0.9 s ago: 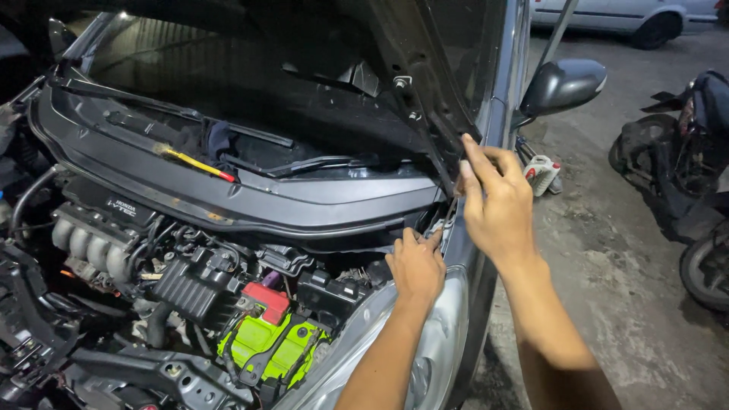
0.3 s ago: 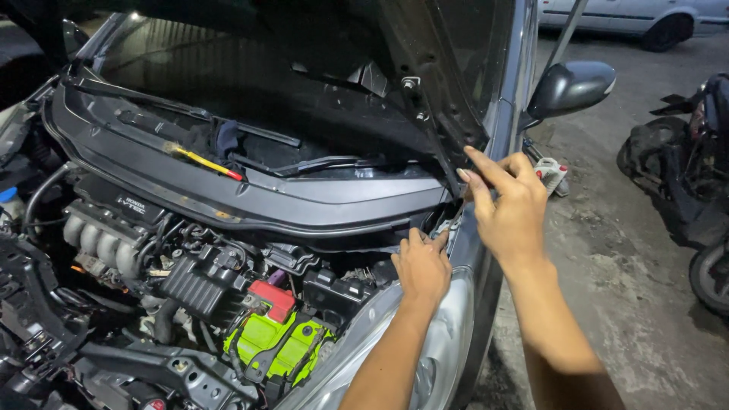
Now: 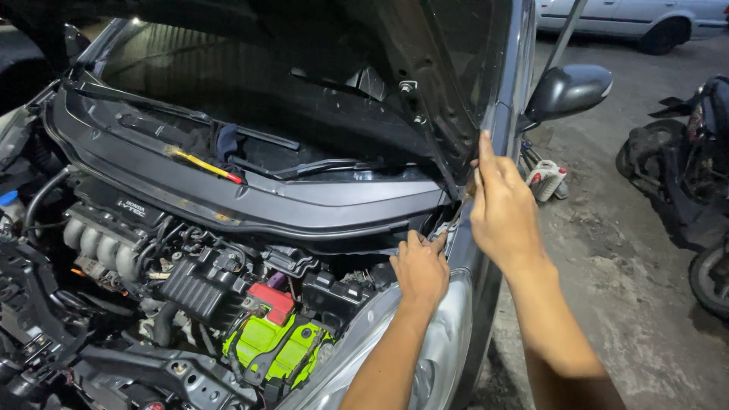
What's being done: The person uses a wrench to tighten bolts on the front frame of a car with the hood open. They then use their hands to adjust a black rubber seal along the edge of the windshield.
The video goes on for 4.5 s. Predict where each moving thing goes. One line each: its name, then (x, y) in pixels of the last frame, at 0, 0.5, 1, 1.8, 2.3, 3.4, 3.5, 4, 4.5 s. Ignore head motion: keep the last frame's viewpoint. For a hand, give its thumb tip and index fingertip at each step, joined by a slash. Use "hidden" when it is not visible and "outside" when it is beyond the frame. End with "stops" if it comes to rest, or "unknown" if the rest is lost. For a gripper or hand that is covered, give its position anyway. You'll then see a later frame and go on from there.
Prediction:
right hand: (479, 179)/(480, 138) (476, 174)/(475, 140) (456, 182)/(459, 158) (465, 180)/(467, 155) (460, 182)/(465, 160) (467, 179)/(463, 156) (458, 184)/(460, 161) (460, 183)/(459, 156) (465, 177)/(457, 149)

